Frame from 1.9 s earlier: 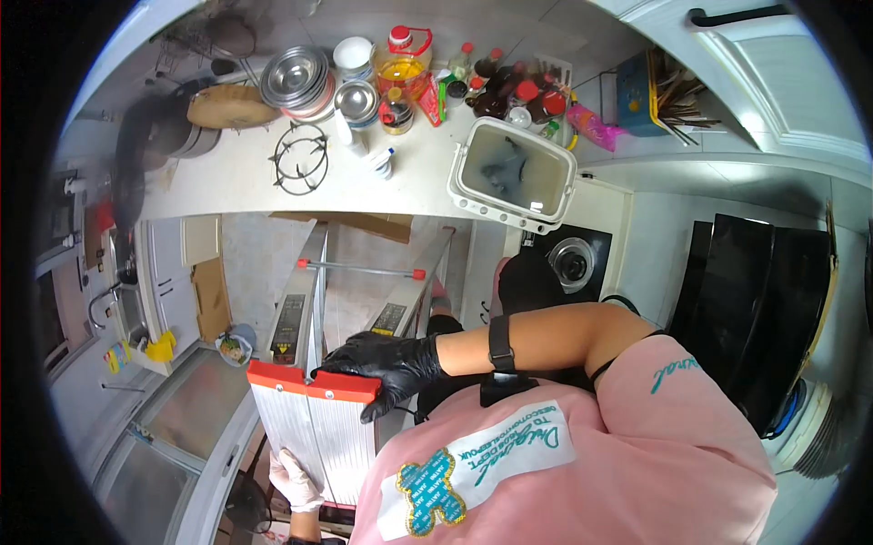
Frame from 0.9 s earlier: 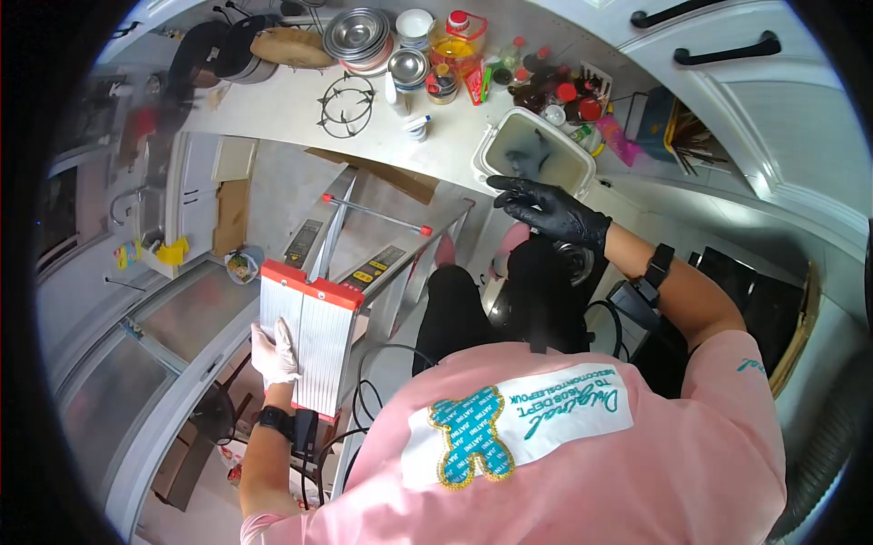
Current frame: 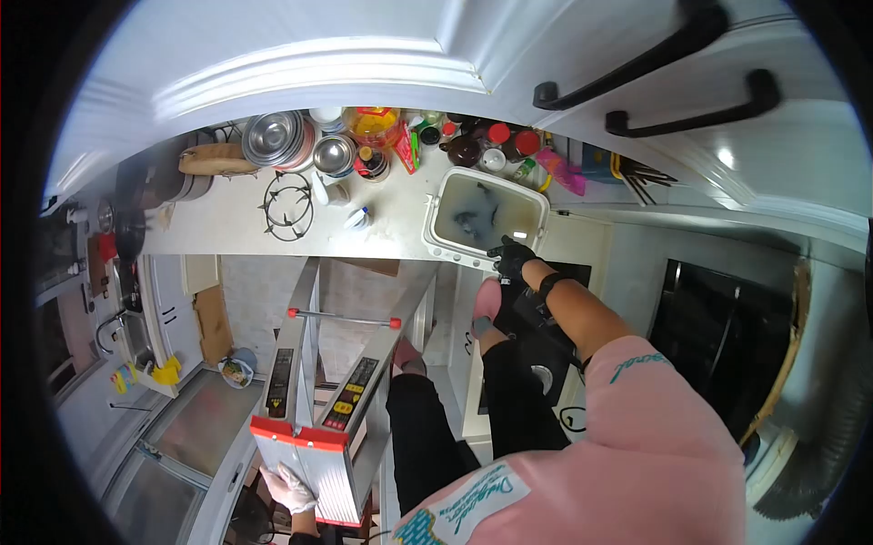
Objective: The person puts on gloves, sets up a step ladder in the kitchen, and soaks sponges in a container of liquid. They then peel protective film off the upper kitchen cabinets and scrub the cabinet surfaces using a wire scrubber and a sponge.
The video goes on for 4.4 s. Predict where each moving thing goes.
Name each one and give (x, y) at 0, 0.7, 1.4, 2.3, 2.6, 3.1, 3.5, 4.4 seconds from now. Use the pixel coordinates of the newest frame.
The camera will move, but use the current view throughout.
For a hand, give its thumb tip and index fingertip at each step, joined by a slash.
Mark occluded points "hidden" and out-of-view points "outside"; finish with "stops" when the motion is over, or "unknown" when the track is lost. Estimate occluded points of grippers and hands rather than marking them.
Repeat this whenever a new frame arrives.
gray and yellow cleaning cloth bundle: (475, 219) (475, 219) (473, 219) (481, 218) (477, 224) (496, 235) (487, 242) (485, 237)
left hand: (279, 460)/(259, 459) (279, 468)/(255, 443) (281, 465)/(257, 457) (447, 274)/(447, 264) (474, 215)/(461, 230) (485, 229)/(488, 229) (468, 212)/(476, 230) (502, 238)/(500, 237)
right hand: (499, 261)/(488, 251) (478, 238)/(475, 229) (473, 227)/(476, 223) (508, 224)/(508, 218) (512, 234)/(509, 224) (499, 216)/(494, 206) (483, 214)/(475, 214) (481, 229)/(477, 225)

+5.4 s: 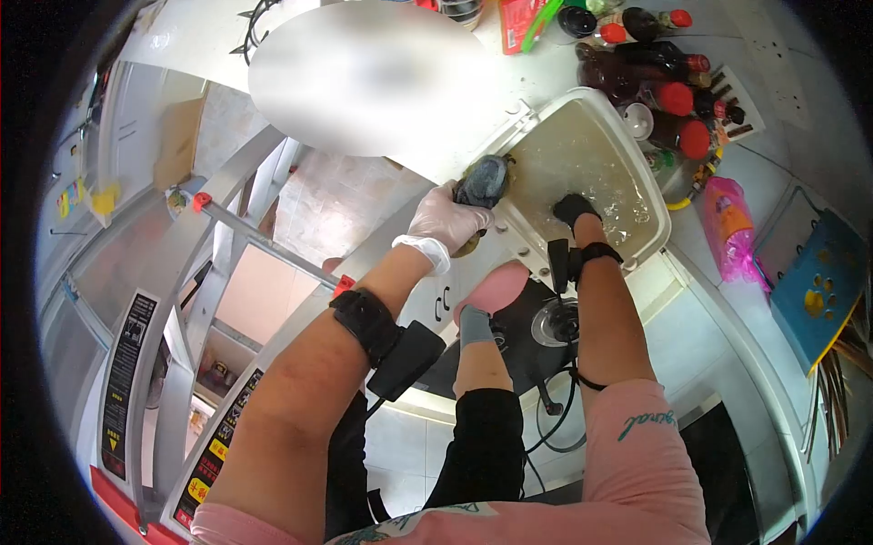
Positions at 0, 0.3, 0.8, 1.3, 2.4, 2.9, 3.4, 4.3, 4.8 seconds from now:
gray and yellow cleaning cloth bundle: (479, 188) (476, 188) (480, 211) (468, 249) hidden hidden hidden hidden hidden
steel wire scrubber: hidden (565, 201) (611, 218) (628, 256) hidden hidden hidden hidden hidden
left hand: (489, 216)/(474, 196) (490, 218)/(474, 204) (487, 261)/(468, 232) (469, 358)/(432, 271) unknown
right hand: (553, 210)/(560, 209) (556, 201)/(567, 189) (623, 221)/(625, 206) (645, 250)/(639, 243) unknown

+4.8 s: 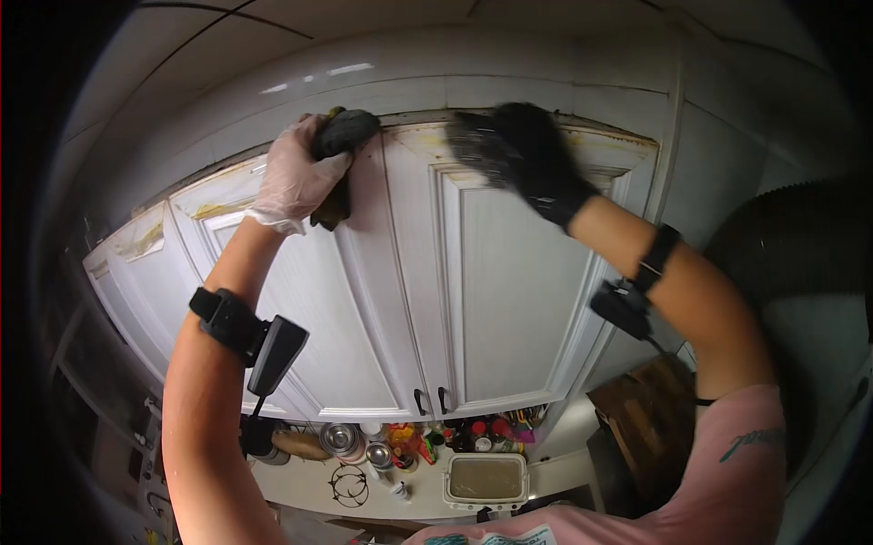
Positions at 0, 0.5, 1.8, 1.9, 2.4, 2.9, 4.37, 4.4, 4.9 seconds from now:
gray and yellow cleaning cloth bundle: (340, 147) (339, 150) (357, 152) (357, 152) (359, 151) (361, 152) (376, 147) stops
steel wire scrubber: (472, 143) (537, 150) (509, 136) (519, 140) (575, 159) (548, 194) (560, 199) (536, 199) (615, 210)
left hand: (341, 150)/(335, 120) (341, 152)/(336, 130) (355, 147)/(358, 118) (355, 150)/(358, 123) (359, 149)/(359, 129) (361, 150)/(360, 128) (375, 146)/(369, 117) (376, 146)/(370, 117) (376, 146)/(375, 121)
right hand: (470, 149)/(471, 123) (526, 148)/(530, 134) (509, 133)/(516, 128) (534, 135)/(541, 131) (580, 152)/(581, 138) (559, 198)/(565, 174) (539, 199)/(551, 176) (522, 201)/(533, 176) (623, 199)/(624, 186)

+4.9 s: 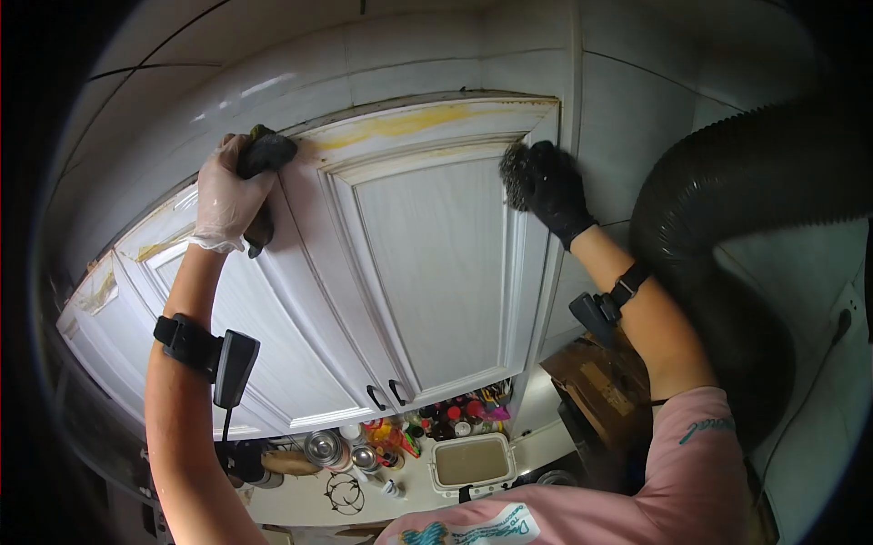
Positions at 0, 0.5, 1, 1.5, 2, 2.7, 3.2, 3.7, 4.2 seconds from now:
gray and yellow cleaning cloth bundle: (263, 163) (315, 193) (528, 243) (526, 235) (531, 232) (529, 233) (528, 231) (531, 231) (535, 231)
steel wire scrubber: (517, 176) (485, 270) (508, 321) (520, 291) (525, 292) (523, 292) (523, 292) (527, 294) (531, 293)
left hand: (263, 165)/(261, 141) (319, 205)/(307, 169) (542, 256)/(505, 235) (533, 144)/(522, 135) (515, 139)/(512, 134) (528, 143)/(518, 132) (517, 128)/(518, 117) (536, 128)/(525, 111) (525, 109)/(519, 107)
right hand: (524, 163)/(523, 150) (496, 250)/(488, 227) (537, 239)/(511, 232) (513, 241)/(538, 210) (516, 238)/(544, 207) (513, 240)/(543, 207) (512, 243)/(542, 210) (514, 244)/(543, 211) (520, 241)/(545, 213)

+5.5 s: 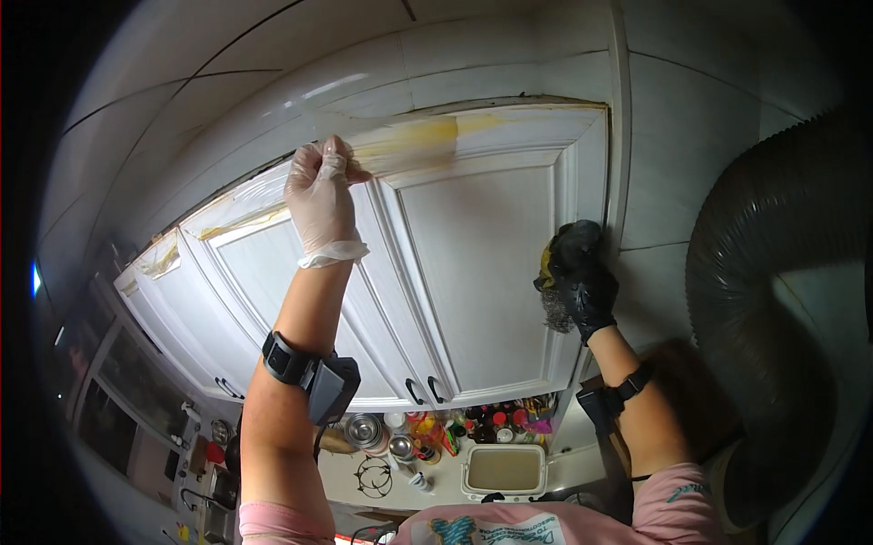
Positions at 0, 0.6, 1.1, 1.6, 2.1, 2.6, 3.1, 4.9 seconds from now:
gray and yellow cleaning cloth bundle: (569, 252) (568, 254) (569, 255) (569, 255) (569, 255) (569, 255) (568, 260) (378, 289)
steel wire scrubber: (557, 311) (556, 312) (556, 313) (558, 312) (557, 312) (557, 313) (563, 319) (509, 193)
yellow-stained clear protective film strip: (412, 142) (363, 157) (331, 170) (312, 180) (308, 191) (307, 196) (328, 217) (357, 229)
left hand: (336, 133)/(344, 150) (259, 178)/(269, 189) (229, 196)/(240, 205) (221, 209)/(227, 214) (222, 232)/(224, 232) (228, 233)/(233, 238) (247, 287)/(253, 286) (356, 275)/(379, 267)
right hand: (553, 262)/(565, 246) (551, 259)/(569, 237) (551, 257)/(574, 242) (552, 256)/(572, 237) (551, 263)/(574, 244) (551, 263)/(578, 237) (552, 273)/(564, 249) (558, 187)/(539, 163)

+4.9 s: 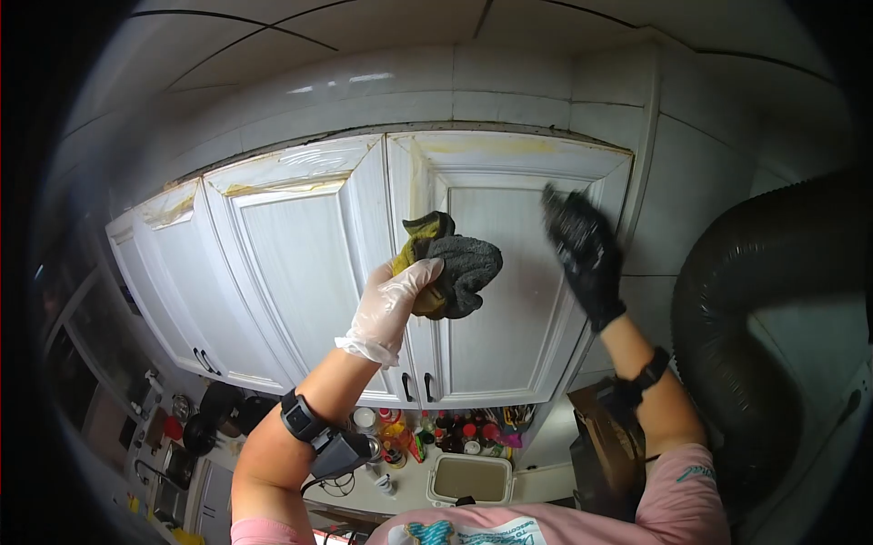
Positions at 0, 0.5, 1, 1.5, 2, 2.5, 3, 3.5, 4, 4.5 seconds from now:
gray and yellow cleaning cloth bundle: (447, 268) (399, 282) (361, 308) (394, 308) (379, 325) (408, 330) (384, 337) (372, 338) (371, 356) (370, 359)
steel wire scrubber: (557, 210) (428, 128) (414, 134) (414, 144) (585, 141) (565, 137) (625, 148) (627, 149) (529, 167) (585, 189)
left hand: (437, 251)/(446, 250) (389, 268)/(393, 265) (354, 294)/(359, 286) (387, 295)/(391, 287) (374, 316)/(378, 304) (397, 323)/(400, 312) (380, 331)/(384, 317) (363, 333)/(367, 321) (359, 351)/(365, 341) (363, 354)/(368, 342)
right hand: (598, 212)/(583, 191) (432, 144)/(427, 126) (418, 147)/(414, 138) (422, 149)/(415, 141) (582, 151)/(581, 134) (573, 151)/(566, 134) (626, 148)/(626, 147) (622, 164)/(621, 149) (533, 184)/(522, 164) (573, 192)/(570, 183)

